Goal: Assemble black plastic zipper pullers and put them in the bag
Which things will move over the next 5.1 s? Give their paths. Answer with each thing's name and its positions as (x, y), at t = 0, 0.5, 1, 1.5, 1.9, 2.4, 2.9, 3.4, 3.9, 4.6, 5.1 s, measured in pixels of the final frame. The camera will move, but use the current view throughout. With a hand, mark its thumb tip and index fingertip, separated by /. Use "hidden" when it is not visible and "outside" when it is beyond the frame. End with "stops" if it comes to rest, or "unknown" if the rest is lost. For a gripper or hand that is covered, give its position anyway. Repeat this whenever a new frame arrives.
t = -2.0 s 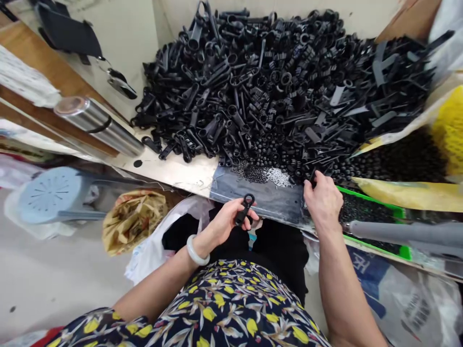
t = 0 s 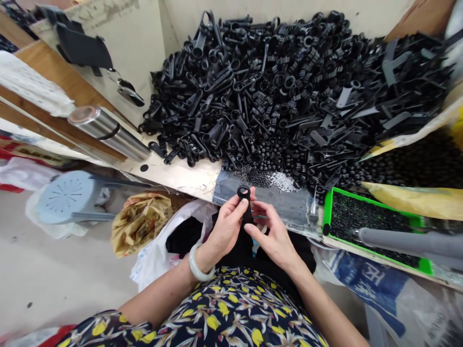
black plastic zipper puller: (245, 203) (249, 211) (254, 198) (254, 198) (264, 195) (266, 202) (267, 203) (265, 205) (265, 204) (264, 205) hidden
gray electric screwdriver: (416, 245) (416, 245) (416, 245) (416, 245) (416, 245) (416, 245) (416, 245) (416, 245) (416, 245) (416, 245) (441, 262)
left hand: (251, 199)/(254, 195) (253, 217)/(257, 213) (252, 175)/(255, 174) (271, 169)/(269, 171) (265, 191)/(259, 185) (267, 204)/(266, 193) (270, 203)/(272, 200) stops
right hand: (248, 223)/(252, 204) (242, 223)/(250, 236) (259, 208)/(257, 194) (261, 205)/(260, 198) (273, 200)/(271, 192) (289, 192)/(286, 194) (283, 191)/(282, 194) (283, 192)/(281, 194) (280, 198)/(277, 197) (284, 229)/(278, 213) (372, 242)/(390, 219)

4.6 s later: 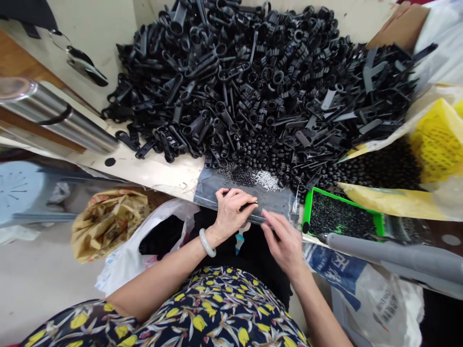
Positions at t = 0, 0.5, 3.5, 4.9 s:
gray electric screwdriver: (398, 257) (404, 264) hidden (347, 231)
left hand: (256, 205)/(256, 204) (255, 204)/(256, 204) (160, 234)/(165, 227) (232, 211)/(230, 189)
right hand: (267, 229)/(262, 214) (346, 242)/(362, 220) unknown

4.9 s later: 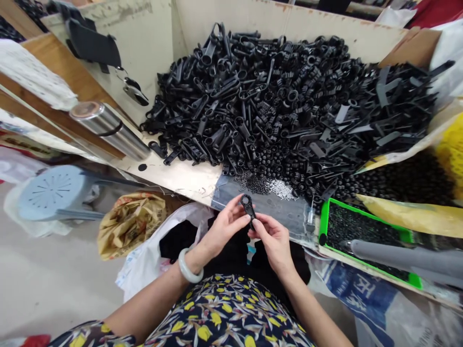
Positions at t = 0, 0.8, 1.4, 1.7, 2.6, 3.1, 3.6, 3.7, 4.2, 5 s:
black plastic zipper puller: (249, 209) (237, 213) (234, 213) (234, 216) (233, 189) (219, 195) (231, 202) (234, 206) (220, 198) (223, 199)
left hand: (249, 216)/(246, 195) (249, 213)/(247, 209) (246, 214)/(242, 213) (245, 217)/(242, 216) (236, 191)/(234, 193) (235, 194)/(232, 198) (236, 202)/(237, 204) (235, 206)/(239, 206) (234, 198)/(231, 201) (239, 199)/(236, 203)
right hand: (254, 222)/(251, 216) (264, 203)/(259, 201) (242, 207)/(234, 200) (242, 209)/(233, 203) (253, 190)/(250, 192) (250, 189)/(249, 191) (242, 201)/(243, 205) (242, 202)/(244, 207) (238, 200)/(238, 202) (249, 194)/(248, 196)

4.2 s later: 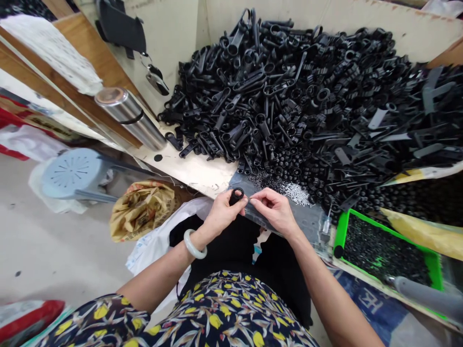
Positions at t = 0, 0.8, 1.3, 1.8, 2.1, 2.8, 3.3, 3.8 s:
black plastic zipper puller: (235, 198) (238, 199) (241, 201) (243, 202) (250, 206) (252, 214) (253, 216) (255, 219)
left hand: (249, 198)/(245, 202) (255, 201)/(250, 204) (258, 204)/(253, 207) (261, 204)/(254, 208) (268, 208)/(262, 211) (270, 215)/(266, 221) (269, 219)/(265, 224) (273, 220)/(266, 230)
right hand: (253, 201)/(252, 203) (264, 196)/(262, 197) (272, 200)/(269, 201) (268, 202)/(266, 204) (268, 208)/(266, 208) (273, 217)/(268, 215) (271, 227)/(267, 222) (272, 226)/(270, 221)

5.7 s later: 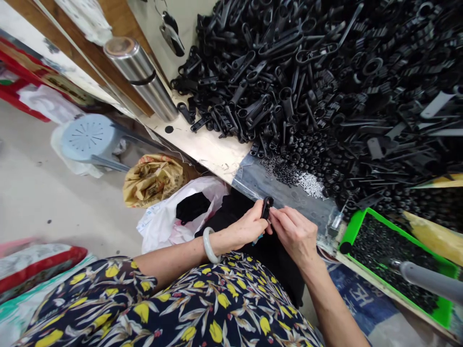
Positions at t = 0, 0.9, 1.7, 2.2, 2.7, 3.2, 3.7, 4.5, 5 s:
black plastic zipper puller: (266, 207) (267, 203) (275, 202) (270, 198) (274, 201) (277, 184) (285, 201) (280, 200) (281, 204)
flat black plastic insert: hidden hidden hidden (350, 139) (328, 159) (348, 154) (291, 214) hidden hidden
left hand: (268, 228)/(271, 214) (270, 226)/(268, 213) (282, 208)/(279, 207) (285, 202)/(275, 199) (291, 201)/(283, 198) (293, 184)/(283, 182) (302, 211)/(291, 201) (286, 209)/(289, 196) (290, 209)/(290, 201)
right hand: (274, 216)/(270, 212) (273, 211)/(267, 215) (337, 174)/(328, 164) (358, 147)/(357, 138) (340, 169)/(337, 163) (360, 167)/(350, 160) (302, 208)/(309, 192) (285, 227)/(288, 212) (284, 227)/(291, 213)

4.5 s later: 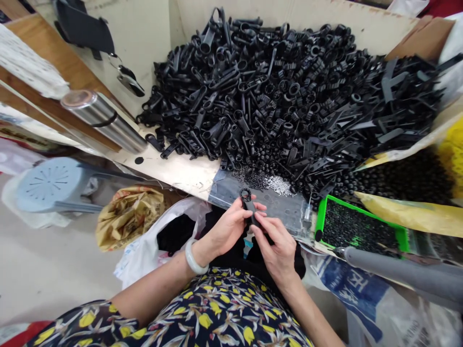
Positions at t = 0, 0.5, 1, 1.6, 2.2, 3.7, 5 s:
black plastic zipper puller: (248, 205) (250, 209) (250, 209) (253, 209) (243, 201) (258, 197) (256, 204)
left hand: (254, 212)/(256, 199) (256, 211)/(258, 204) (259, 209)/(259, 209) (260, 210)/(265, 208) (248, 199)/(255, 202) (264, 197)/(266, 193) (261, 204)/(264, 200)
right hand: (258, 229)/(255, 214) (257, 230)/(256, 215) (255, 230)/(253, 217) (255, 232)/(253, 218) (267, 215)/(258, 214) (289, 195)/(286, 192) (281, 197)/(277, 197)

